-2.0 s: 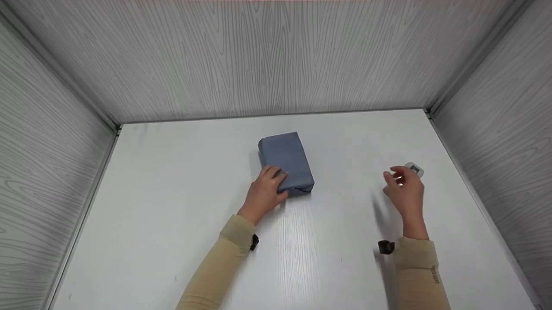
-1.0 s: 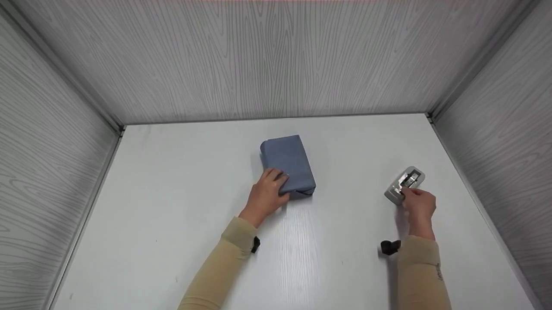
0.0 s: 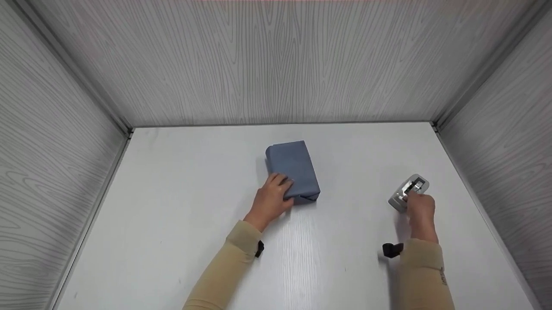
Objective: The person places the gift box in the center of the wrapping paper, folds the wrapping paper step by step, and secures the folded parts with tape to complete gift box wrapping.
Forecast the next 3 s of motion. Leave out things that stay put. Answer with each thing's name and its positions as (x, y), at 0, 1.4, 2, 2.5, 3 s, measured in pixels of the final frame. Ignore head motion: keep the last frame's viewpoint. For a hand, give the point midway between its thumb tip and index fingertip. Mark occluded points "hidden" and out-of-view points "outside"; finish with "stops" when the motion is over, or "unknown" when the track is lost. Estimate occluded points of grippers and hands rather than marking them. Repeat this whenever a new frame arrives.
right hand: (408, 193) (391, 203) stops

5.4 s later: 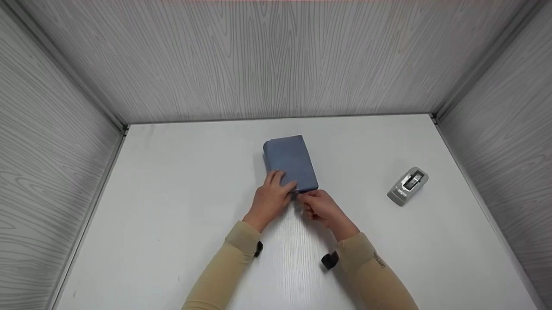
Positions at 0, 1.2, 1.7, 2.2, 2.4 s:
left hand: (290, 184) (291, 184) (286, 183) (270, 169) unknown
right hand: (298, 196) (296, 198) (313, 195) (314, 169) unknown

